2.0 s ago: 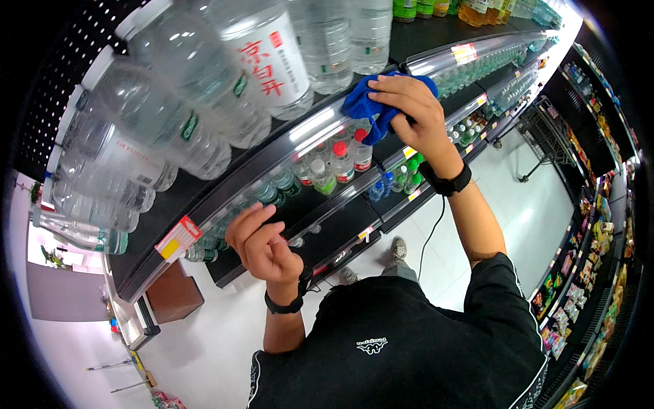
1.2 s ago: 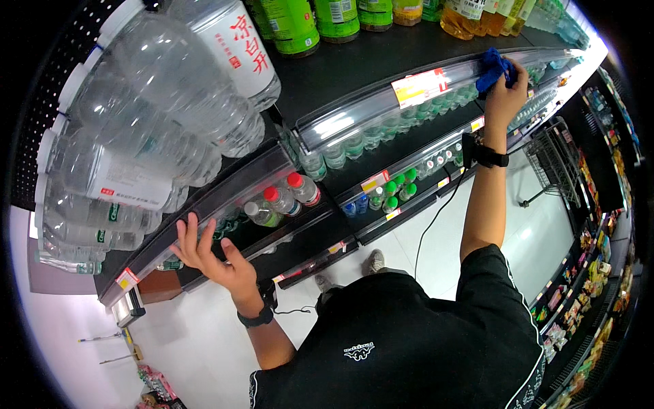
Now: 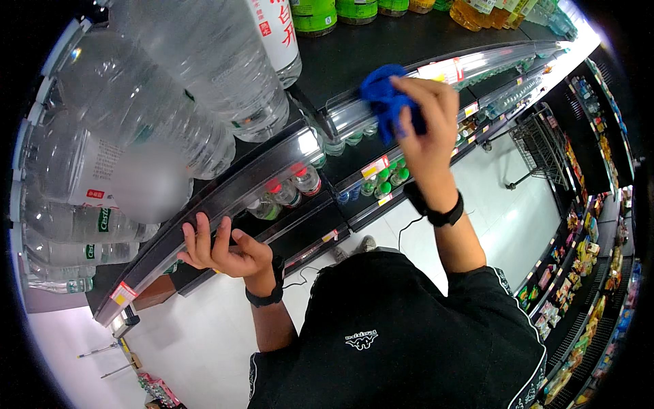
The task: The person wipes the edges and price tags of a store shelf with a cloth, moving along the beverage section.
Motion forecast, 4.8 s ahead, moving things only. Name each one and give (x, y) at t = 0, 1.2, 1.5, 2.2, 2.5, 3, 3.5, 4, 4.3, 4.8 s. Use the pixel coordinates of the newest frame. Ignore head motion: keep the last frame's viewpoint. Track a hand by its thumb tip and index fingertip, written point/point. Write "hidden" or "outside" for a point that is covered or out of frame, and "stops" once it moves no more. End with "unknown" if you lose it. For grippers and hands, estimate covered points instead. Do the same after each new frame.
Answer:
blue cleaning cloth: (387, 99) (324, 125) (313, 133) (433, 76) (504, 60) (430, 74) (498, 57) (308, 128) (303, 136) (359, 104)
left hand: (231, 230)/(223, 217) (236, 230)/(229, 213) (336, 244)/(338, 235) (381, 165)/(367, 140) (375, 159)/(361, 133) (376, 149)/(358, 126) (379, 159)/(368, 136) (346, 190)/(343, 188) (348, 193)/(345, 192) (372, 168)/(368, 149)
right hand: (402, 108)/(396, 81) (345, 143)/(333, 116) (340, 152)/(327, 128) (450, 90)/(446, 69) (507, 64)/(508, 50) (445, 90)/(446, 67) (501, 64)/(506, 51) (337, 144)/(322, 118) (338, 148)/(320, 126) (382, 116)/(376, 95)

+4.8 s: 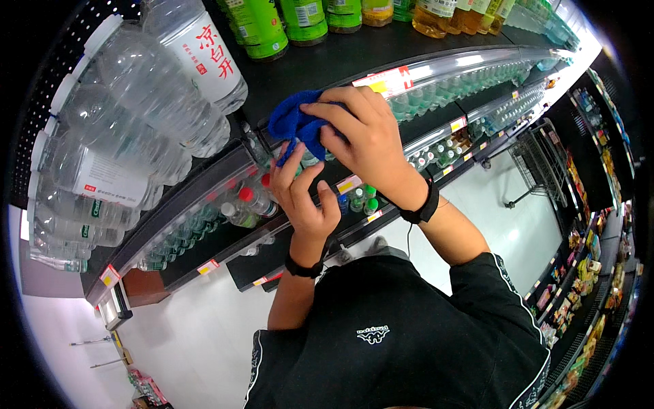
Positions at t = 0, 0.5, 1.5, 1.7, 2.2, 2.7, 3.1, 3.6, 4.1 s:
blue cleaning cloth: (298, 120) (394, 78) (500, 55) (444, 67) (506, 59) (456, 63) (491, 59) (507, 53) (412, 75)
left hand: (321, 179)/(315, 161) (323, 166)/(319, 138) (393, 109)/(387, 80) (394, 107)/(384, 80) (399, 94)/(381, 83) (402, 98)/(383, 86) (406, 98)/(390, 86) (406, 101)/(393, 87) (386, 129)/(376, 117)
right hand: (325, 130)/(311, 110) (410, 89)/(406, 69) (502, 59)/(503, 50) (456, 84)/(456, 64) (510, 61)/(511, 52) (464, 81)/(465, 62) (497, 62)/(498, 52) (510, 58)/(512, 52) (427, 91)/(425, 68)

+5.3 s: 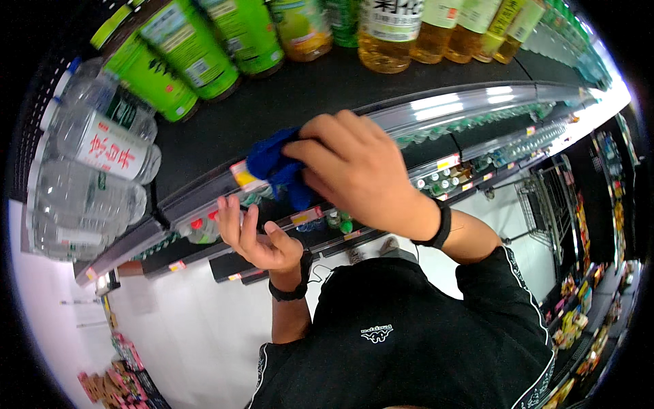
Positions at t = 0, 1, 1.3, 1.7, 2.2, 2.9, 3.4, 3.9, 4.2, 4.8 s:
blue cleaning cloth: (280, 165) (508, 92) (525, 94) (565, 97) (513, 92) (545, 88) (540, 89) (525, 92) (545, 91) (527, 91)
left hand: (268, 220)/(247, 203) (445, 134)/(449, 119) (473, 118)/(472, 103) (471, 117)/(459, 101) (463, 115)/(461, 103) (464, 112)/(460, 103) (465, 115)/(464, 105) (475, 120)/(471, 111) (474, 119)/(469, 112) (562, 159)/(561, 157)
right hand: (309, 172)/(301, 155) (515, 103)/(518, 89) (531, 107)/(534, 92) (567, 98)/(570, 95) (518, 113)/(524, 96) (541, 99)/(552, 85) (546, 104)/(547, 88) (526, 110)/(531, 96) (547, 100)/(549, 90) (530, 114)/(536, 100)

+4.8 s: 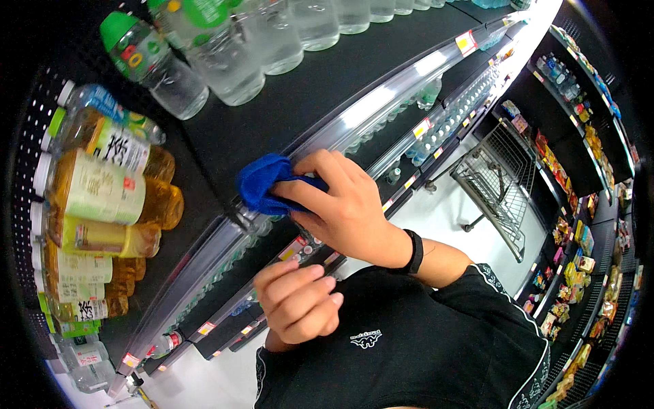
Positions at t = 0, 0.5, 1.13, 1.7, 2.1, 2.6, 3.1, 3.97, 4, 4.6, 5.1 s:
blue cleaning cloth: (270, 184) (232, 228) (429, 63) (318, 142) (479, 38) (383, 92) (485, 33) (485, 34) (484, 33) (467, 38) (479, 35)
left hand: (333, 303)/(337, 296) (344, 270)/(345, 267) (302, 211)/(296, 187) (299, 199)/(296, 172) (306, 196)/(305, 167) (302, 197)/(300, 173) (284, 200)/(287, 183) (281, 201)/(259, 177) (281, 201)/(259, 177) (283, 201)/(259, 178) (287, 200)/(265, 172)
right hand: (299, 211)/(286, 193) (266, 238)/(264, 226) (434, 71)/(436, 58) (346, 165)/(344, 142) (476, 44)/(481, 39) (394, 117)/(397, 96) (485, 36)/(489, 33) (483, 37)/(486, 33) (483, 37)/(486, 33) (469, 44)/(472, 36) (477, 41)/(482, 36)

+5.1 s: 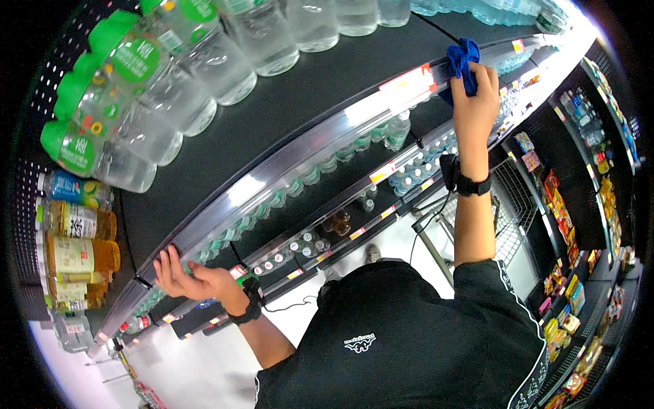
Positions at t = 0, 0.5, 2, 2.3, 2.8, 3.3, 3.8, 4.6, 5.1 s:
blue cleaning cloth: (462, 64) (256, 171) (436, 81) (480, 85) (435, 117) (422, 119) (417, 156) (449, 315) (448, 332)
metal shopping cart: (496, 215) (496, 215) (496, 215) (496, 215) (496, 215) (496, 215) (496, 215) (497, 234) (507, 255)
left hand: (187, 264)/(167, 244) (189, 288)/(187, 271) (177, 270)/(174, 255) (173, 269)/(169, 260) (167, 272)/(164, 265) (167, 273)/(163, 267) (167, 266)/(160, 262) (418, 225)/(408, 211) (418, 237)/(408, 231)
right hand: (457, 74)/(467, 66) (270, 199)/(255, 181) (434, 85)/(445, 76) (480, 81)/(488, 64) (437, 123)/(422, 72) (428, 125)/(407, 74) (422, 160)/(411, 106) (457, 303)/(461, 307) (457, 317)/(460, 322)

